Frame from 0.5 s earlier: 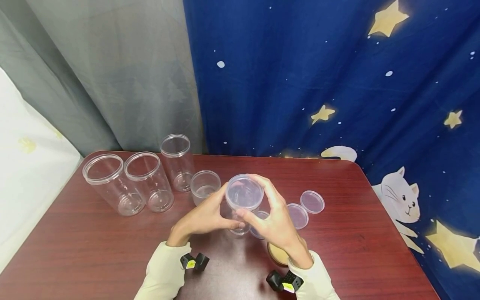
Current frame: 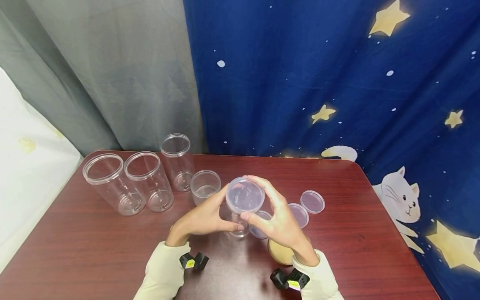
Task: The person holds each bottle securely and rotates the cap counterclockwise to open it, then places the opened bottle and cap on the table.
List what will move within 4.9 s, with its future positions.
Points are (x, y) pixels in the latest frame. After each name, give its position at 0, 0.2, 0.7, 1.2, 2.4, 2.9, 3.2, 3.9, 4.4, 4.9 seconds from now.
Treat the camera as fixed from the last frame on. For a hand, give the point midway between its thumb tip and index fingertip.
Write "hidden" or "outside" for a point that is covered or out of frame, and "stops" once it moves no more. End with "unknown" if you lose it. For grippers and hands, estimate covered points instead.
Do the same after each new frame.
right hand: (239, 197) (240, 196) (236, 193) (236, 194) (236, 203) (237, 204) (237, 206) (237, 196) stops

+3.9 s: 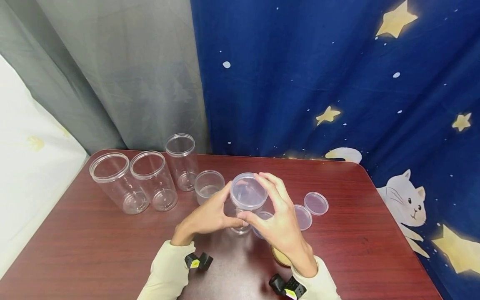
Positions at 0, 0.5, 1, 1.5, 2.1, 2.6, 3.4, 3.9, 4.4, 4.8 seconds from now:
tall clear plastic jar: (245, 212) (247, 214) (247, 217) (244, 218) (243, 222) (244, 221) (242, 215) (241, 212) (240, 207) (239, 205)
clear plastic screw lid: (249, 191) (254, 192) (254, 194) (252, 196) (249, 203) (250, 201) (251, 197) (254, 196) (264, 190) (274, 184)
right hand: (241, 197) (241, 195) (242, 196) (240, 200) (240, 208) (241, 205) (239, 200) (244, 199) (258, 189) (269, 180)

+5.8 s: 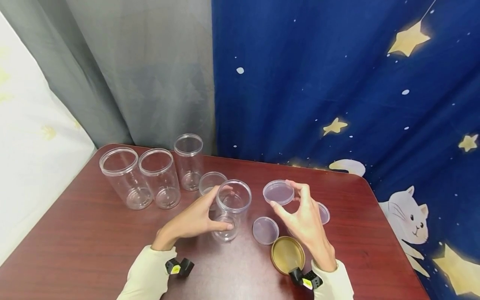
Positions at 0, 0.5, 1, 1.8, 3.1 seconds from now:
clear plastic screw lid: (278, 193) (277, 197) (276, 202) (276, 206) (275, 207)
right hand: (277, 194) (275, 199) (275, 203) (276, 206) (274, 208)

